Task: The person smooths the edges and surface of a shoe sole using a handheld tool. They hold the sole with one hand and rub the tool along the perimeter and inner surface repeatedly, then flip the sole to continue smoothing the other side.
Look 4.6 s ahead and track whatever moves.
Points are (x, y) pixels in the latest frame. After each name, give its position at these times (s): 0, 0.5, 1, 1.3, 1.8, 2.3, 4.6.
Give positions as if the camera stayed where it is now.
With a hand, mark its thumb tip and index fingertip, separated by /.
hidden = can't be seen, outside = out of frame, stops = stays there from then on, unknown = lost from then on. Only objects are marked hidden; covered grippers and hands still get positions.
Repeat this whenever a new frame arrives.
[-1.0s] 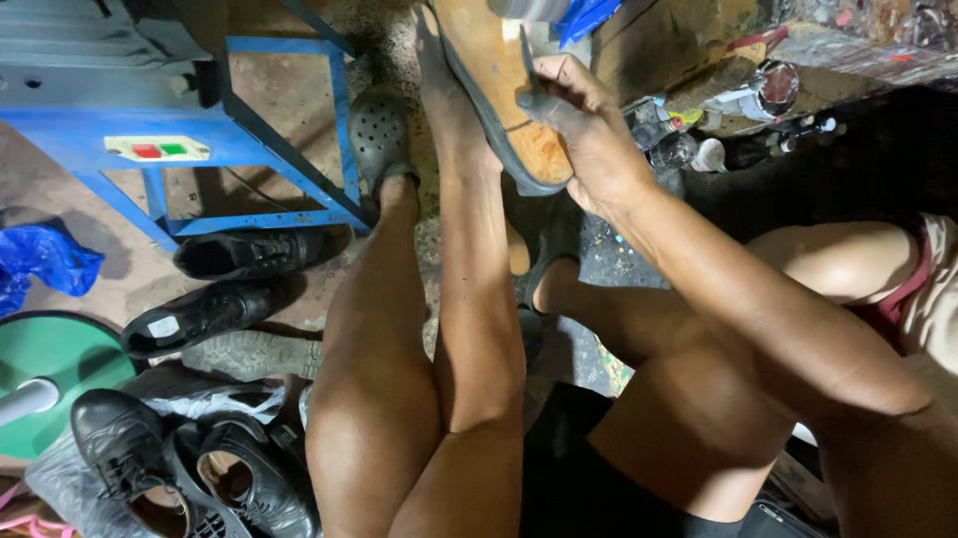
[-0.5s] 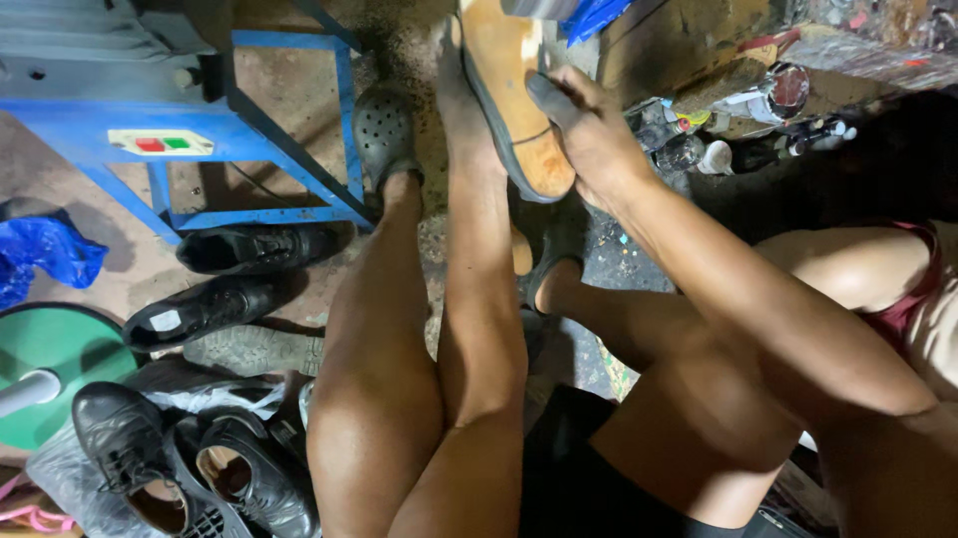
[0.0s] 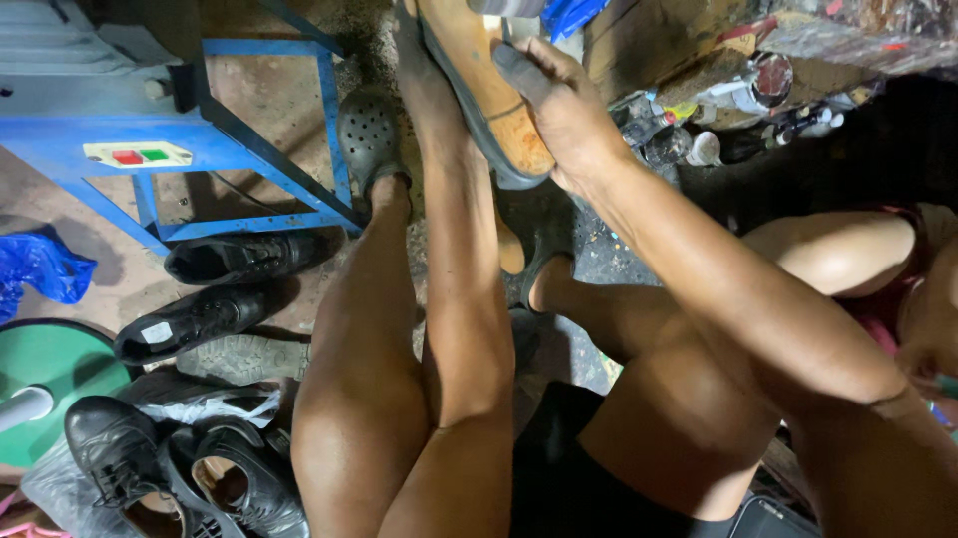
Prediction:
shoe with tan sole and black rim: (482, 75) (488, 82) (479, 72) (480, 67) (483, 41) (503, 42) (521, 50)
left hand: (398, 17)/outside (412, 16)/outside (432, 33)/(470, 6) (421, 29)/(476, 6) outside outside unknown
right hand: (499, 52)/(491, 62) (502, 94)/(497, 85) (494, 88)/(481, 65) (489, 79)/(478, 60) (495, 36)/(487, 25) (518, 37)/(511, 36) (537, 47)/(520, 31)

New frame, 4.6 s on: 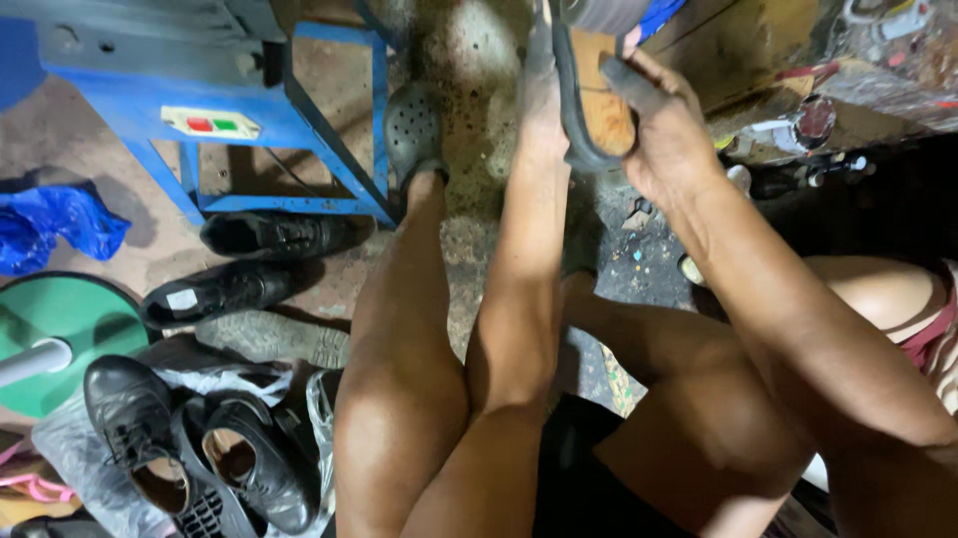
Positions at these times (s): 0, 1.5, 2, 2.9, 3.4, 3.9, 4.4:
shoe with tan sole and black rim: (593, 67) (607, 87) (601, 79) (610, 106) (607, 86) (614, 101) (613, 85)
right hand: (610, 66)/(594, 49) (621, 91)/(602, 68) (619, 87)/(601, 62) (627, 122)/(603, 94) (626, 98)/(603, 78) (632, 113)/(601, 89) (634, 90)/(604, 64)

